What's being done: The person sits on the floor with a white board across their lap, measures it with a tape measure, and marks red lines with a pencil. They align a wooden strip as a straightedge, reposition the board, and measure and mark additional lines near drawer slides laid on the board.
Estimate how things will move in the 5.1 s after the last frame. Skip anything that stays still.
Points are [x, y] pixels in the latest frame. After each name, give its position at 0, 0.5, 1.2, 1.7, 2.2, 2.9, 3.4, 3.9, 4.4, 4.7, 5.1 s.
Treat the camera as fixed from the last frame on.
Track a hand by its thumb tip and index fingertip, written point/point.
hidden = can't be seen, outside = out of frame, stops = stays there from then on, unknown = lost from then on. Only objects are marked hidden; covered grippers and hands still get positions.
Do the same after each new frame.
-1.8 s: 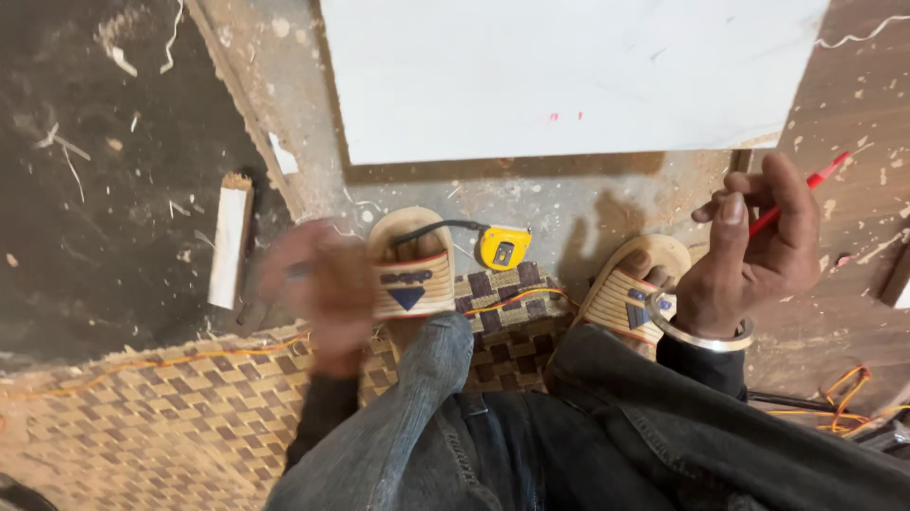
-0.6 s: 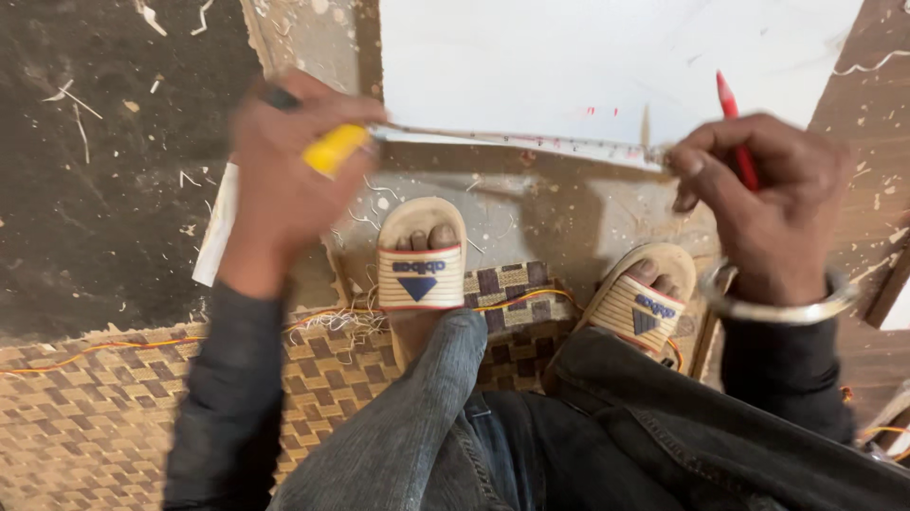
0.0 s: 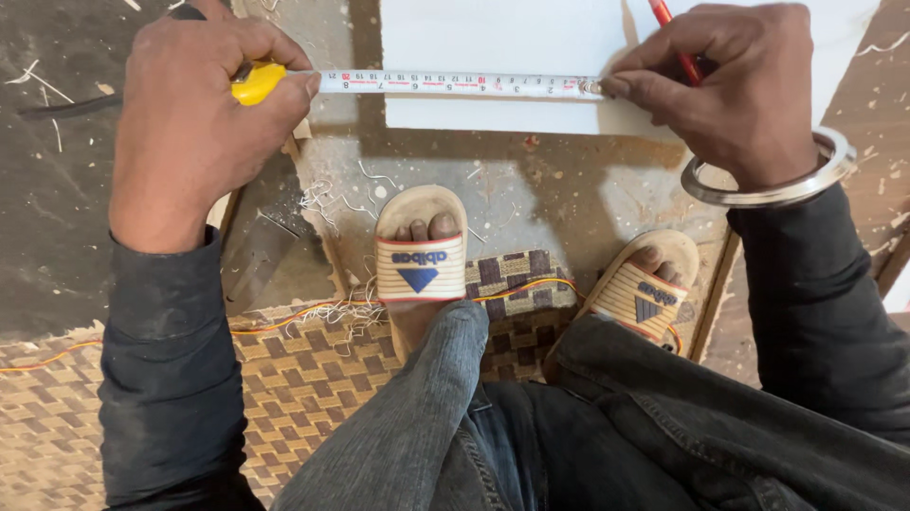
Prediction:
yellow tape measure: [259, 84] [264, 83] [260, 93] [267, 98] [260, 106] [271, 105] [265, 107] [265, 108] [258, 108] stops
red pencil: [677, 38] [673, 35] [667, 3] [683, 8] [681, 25] [678, 12] stops
left hand: [298, 85]/[290, 74] [288, 87]/[283, 77] [285, 82]/[275, 62] [296, 86]/[283, 68] [292, 107]/[286, 82] [303, 90]/[288, 71] [299, 90]/[286, 71] [297, 92]/[286, 71] [290, 94]/[280, 71] stops
right hand: [617, 67]/[626, 60] [622, 73]/[629, 63] [610, 50]/[619, 40] [626, 52]/[636, 43] [615, 60]/[625, 51] [626, 54]/[634, 48] stops

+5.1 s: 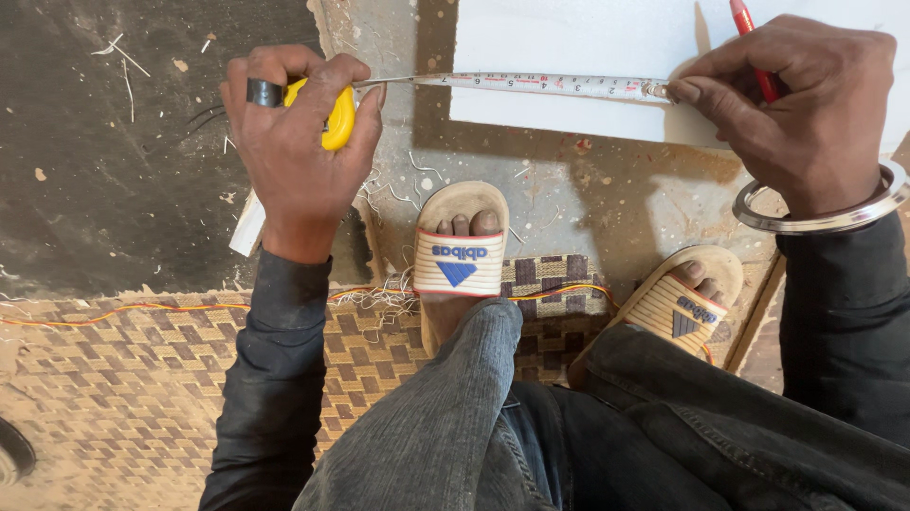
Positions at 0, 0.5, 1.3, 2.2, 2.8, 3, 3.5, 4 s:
yellow tape measure: [327, 114] [328, 112] [332, 115] [501, 110] [569, 113] [565, 111] [551, 114] [554, 113]
red pencil: [754, 50] [752, 49] [753, 46] outside outside outside outside outside
left hand: [363, 102]/[357, 83] [365, 100]/[359, 78] [371, 99]/[364, 85] [553, 105]/[541, 91] [627, 102]/[622, 86] [611, 107]/[616, 87] [603, 111]/[619, 85] [605, 105]/[626, 79]
right hand: [688, 83]/[700, 75] [684, 79]/[700, 71] [694, 80]/[704, 75] [897, 121]/[894, 117] outside outside/[906, 142] [909, 149]/[902, 147] [909, 152]/[900, 149]

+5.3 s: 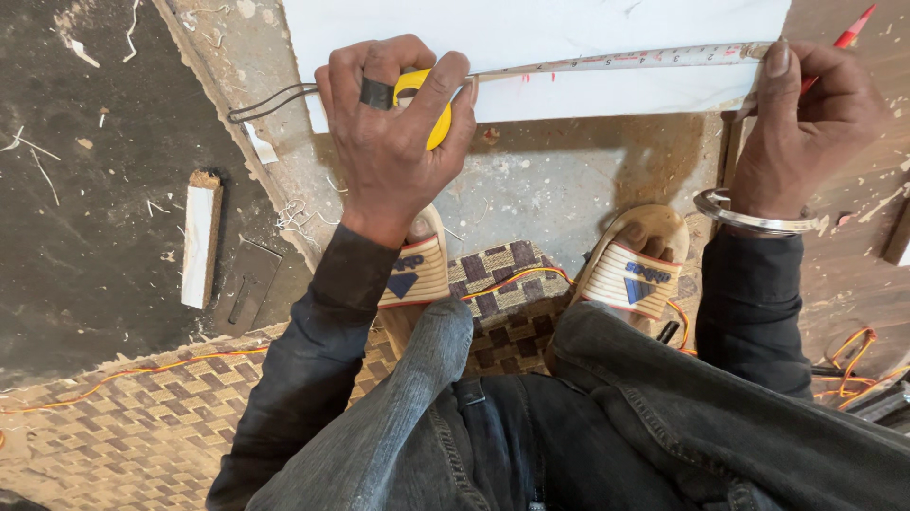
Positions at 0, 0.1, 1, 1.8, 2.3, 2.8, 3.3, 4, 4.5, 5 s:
yellow tape measure: [424, 106] [424, 106] [420, 104] [416, 103] [416, 102] [416, 101] [416, 102] [415, 101] [420, 83] [420, 87]
red pencil: [836, 50] [835, 49] [723, 125] [625, 124] [614, 118] [609, 117] [605, 118] [598, 119] [567, 123] [566, 119]
left hand: [460, 89]/[461, 63] [461, 87]/[463, 65] [453, 85]/[457, 61] [445, 88]/[454, 53] [448, 89]/[454, 51] [447, 85]/[457, 51] [448, 88]/[457, 51] [456, 79]/[454, 46] [465, 54]/[455, 37] [469, 58]/[460, 42]
right hand: [782, 48]/[773, 57] [780, 48]/[773, 58] [635, 134]/[670, 107] [557, 139]/[575, 103] [551, 133]/[563, 101] [559, 124]/[558, 99] [561, 132]/[555, 103] [556, 139]/[549, 105] [533, 144]/[524, 119] [531, 155]/[533, 129]

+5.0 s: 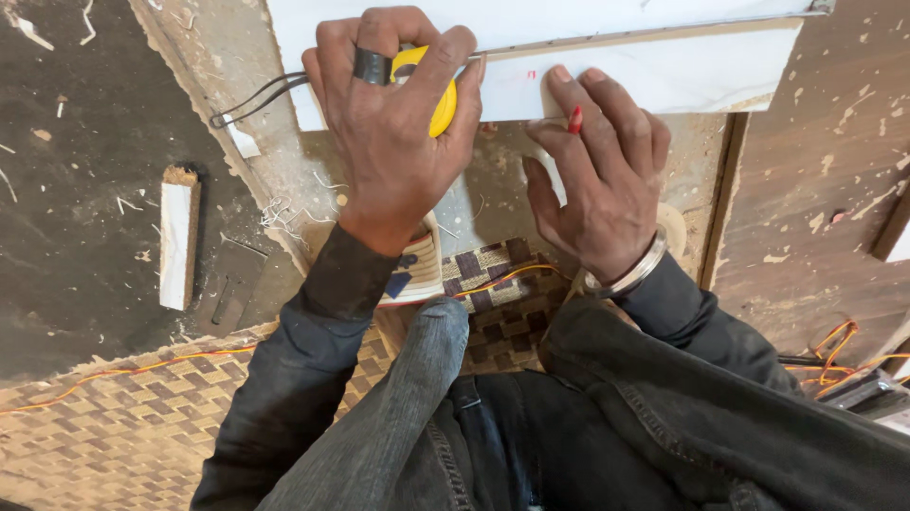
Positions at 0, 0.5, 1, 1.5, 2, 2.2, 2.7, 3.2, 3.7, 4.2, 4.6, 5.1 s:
yellow tape measure: [425, 88] [425, 90] [426, 93] [373, 94] [251, 83] [220, 86] [227, 99] [231, 104] [245, 129] stops
red pencil: [574, 122] [585, 110] [852, 105] [846, 65] [845, 81] [849, 84] [861, 120] [688, 101] [648, 80] [639, 77] stops
left hand: [478, 58]/[471, 41] [469, 70]/[467, 51] [467, 86]/[464, 71] [428, 87]/[418, 54] [272, 86]/[254, 28] [250, 87]/[249, 57] [253, 88]/[258, 74] [258, 91]/[265, 70] [275, 114]/[281, 90] [275, 103]/[280, 92] [282, 99]/[279, 92] [275, 104]/[278, 95]
right hand: [536, 158]/[540, 131] [533, 156]/[540, 119] [783, 94]/[845, 56] [776, 53]/[791, 50] [780, 69]/[797, 58] [778, 73]/[811, 55] [776, 147]/[865, 64] [704, 106]/[659, 84] [626, 67]/[610, 61] [618, 62]/[602, 50] stops

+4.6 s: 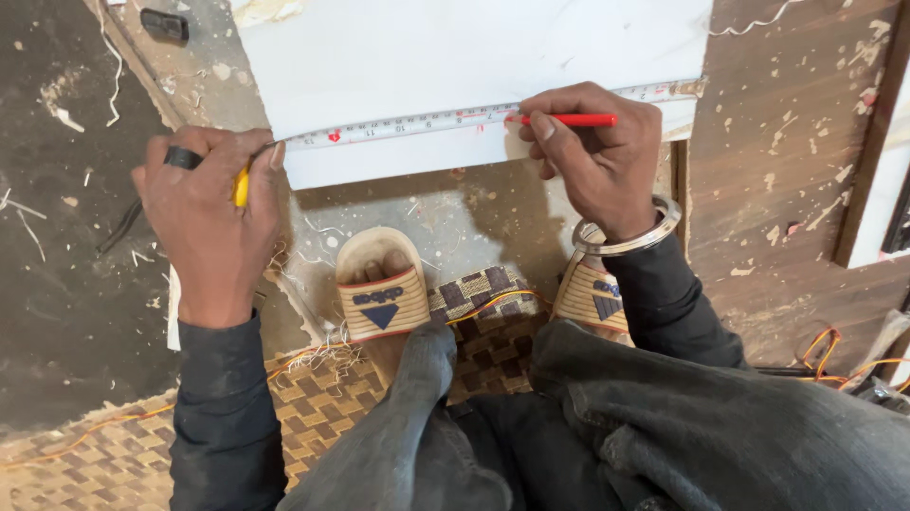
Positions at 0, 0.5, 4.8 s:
red pencil: [564, 121] [564, 119] [805, 253]
left hand: [269, 158]/[267, 152] [264, 162]/[267, 155] [351, 127]/[319, 109]
right hand: [546, 112]/[532, 106] [544, 111]/[531, 105] [816, 236]/[823, 227]

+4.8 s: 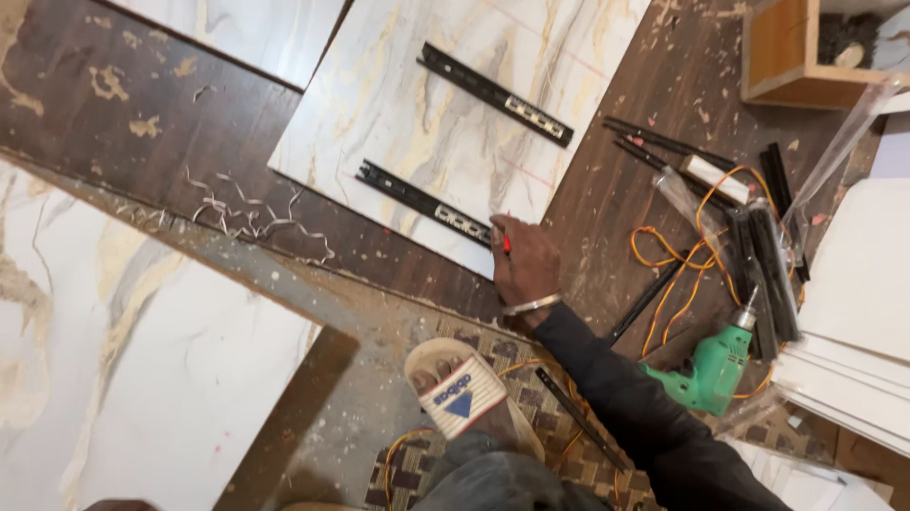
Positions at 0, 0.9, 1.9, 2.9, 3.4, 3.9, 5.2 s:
yellow tape measure: hidden outside [181, 501] [465, 336] [455, 342] [426, 319] [486, 257]
red pencil: [506, 243] [511, 243] [520, 241] [514, 326] [501, 343] [544, 304] [629, 111]
left hand: [189, 484]/[175, 486] outside/[209, 482] [220, 505]/[206, 454] [515, 359]/[475, 306] [495, 367]/[472, 317] [451, 311]/[450, 302] [513, 277]/[489, 236]
right hand: [495, 231]/[495, 220] [502, 236]/[499, 226] [510, 226]/[510, 229] [505, 332]/[484, 319] [473, 349]/[471, 344] [521, 308]/[516, 307] [610, 109]/[601, 100]

